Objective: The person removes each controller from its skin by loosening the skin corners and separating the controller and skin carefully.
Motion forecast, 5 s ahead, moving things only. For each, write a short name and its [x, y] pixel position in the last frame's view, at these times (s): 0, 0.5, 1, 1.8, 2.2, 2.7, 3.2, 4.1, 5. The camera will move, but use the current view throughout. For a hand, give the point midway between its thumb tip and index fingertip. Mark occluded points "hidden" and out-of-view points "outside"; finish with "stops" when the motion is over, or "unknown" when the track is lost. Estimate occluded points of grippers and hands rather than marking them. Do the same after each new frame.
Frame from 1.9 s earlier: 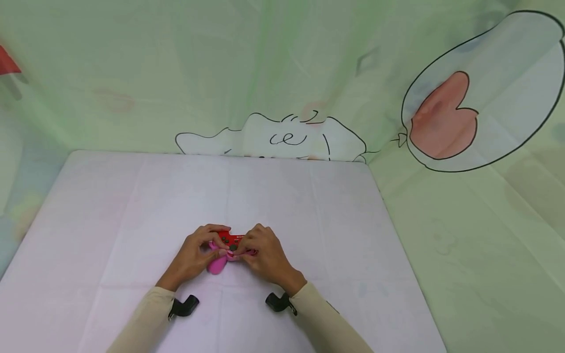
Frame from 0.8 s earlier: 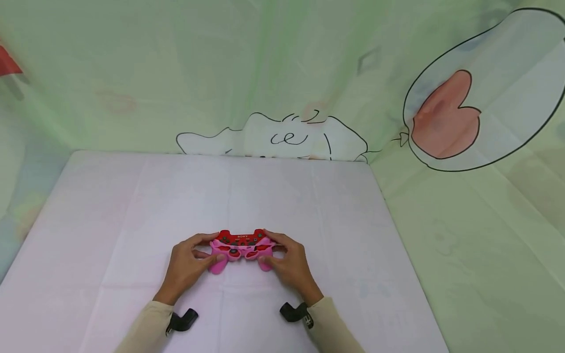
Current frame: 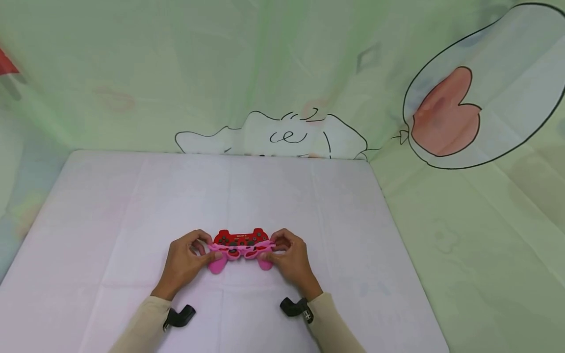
left hand: [231, 248] [230, 251] [231, 255] [227, 261] [226, 262] [227, 256] [227, 259] [233, 259] [233, 263]
right hand: [278, 247] [278, 250] [276, 252] [280, 256] [282, 258] [281, 253] [282, 254] [277, 256] [278, 258]

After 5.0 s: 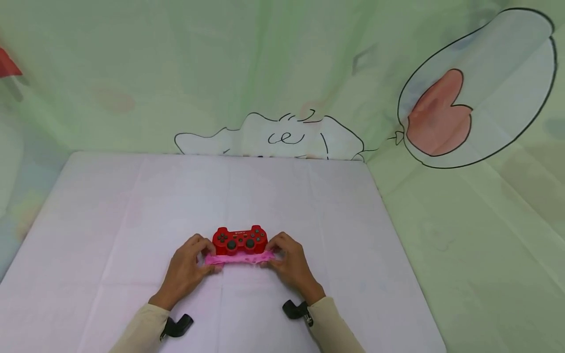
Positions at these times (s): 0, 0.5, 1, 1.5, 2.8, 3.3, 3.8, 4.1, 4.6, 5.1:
red game controller: [240, 241] [240, 241] [240, 241] [239, 237] [238, 231] [238, 227] [238, 225] [238, 224] [243, 218] [243, 218]
pink silicone controller skin: [240, 259] [240, 258] [240, 258] [239, 255] [238, 246] [238, 244] [238, 243] [238, 243] [239, 253] [238, 266]
left hand: [232, 261] [230, 260] [228, 261] [227, 259] [227, 249] [225, 245] [226, 243] [227, 244] [231, 252] [228, 268]
right hand: [277, 256] [279, 256] [281, 255] [280, 252] [278, 247] [278, 244] [278, 242] [278, 242] [274, 248] [275, 253]

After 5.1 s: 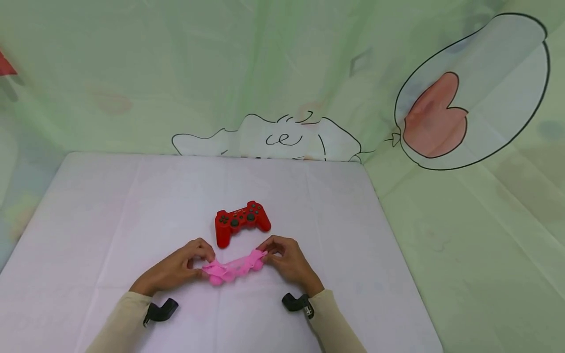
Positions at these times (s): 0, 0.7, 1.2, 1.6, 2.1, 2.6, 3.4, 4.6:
pink silicone controller skin: [236, 268] [235, 269] [232, 272] [229, 272] [223, 271] [229, 271] [240, 275] [233, 269]
left hand: [226, 270] [229, 259] [224, 273] [223, 276] [218, 282] [224, 261] [272, 258] [228, 251]
right hand: [272, 254] [269, 262] [246, 255] [237, 256] [230, 253] [268, 245] [272, 270] [275, 271]

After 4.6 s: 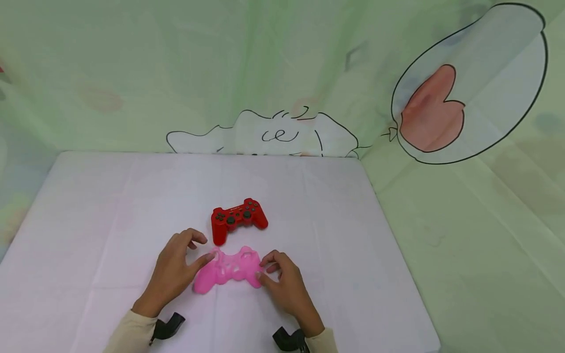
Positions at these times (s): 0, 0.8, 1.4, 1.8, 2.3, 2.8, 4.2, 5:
pink silicone controller skin: [230, 268] [231, 268] [225, 264] [213, 251] [188, 231] [171, 219] [147, 192] [143, 185]
left hand: [225, 250] [223, 270] [217, 266] [204, 254] [178, 235] [160, 222] [138, 190] [136, 181]
right hand: [272, 269] [268, 268] [266, 263] [256, 250] [232, 231] [213, 219] [190, 195] [184, 188]

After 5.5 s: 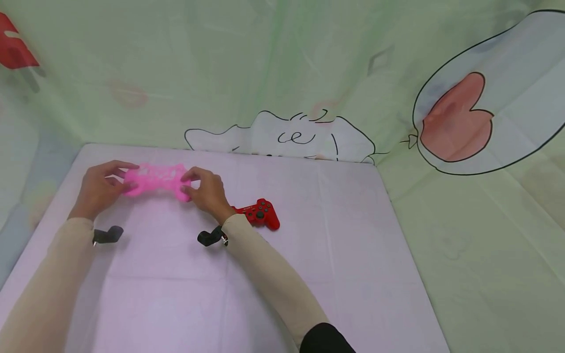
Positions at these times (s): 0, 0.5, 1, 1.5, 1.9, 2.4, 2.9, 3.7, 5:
left hand: [152, 175] [150, 176] [152, 181] [151, 182] [153, 177] [163, 176] [189, 184] [236, 205] [251, 217]
right hand: [195, 185] [193, 188] [194, 191] [192, 192] [195, 190] [197, 184] [220, 186] [267, 195] [274, 214]

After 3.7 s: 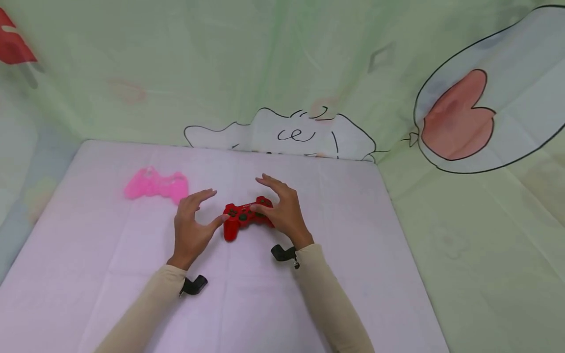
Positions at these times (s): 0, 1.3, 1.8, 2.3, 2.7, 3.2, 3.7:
red game controller: [248, 214] [250, 213] [249, 214] [249, 208] [254, 196] [259, 185] [259, 183]
left hand: [235, 203] [250, 215] [249, 215] [249, 207] [252, 194] [258, 182] [260, 180]
right hand: [266, 193] [274, 212] [273, 213] [274, 207] [279, 197] [284, 186] [285, 184]

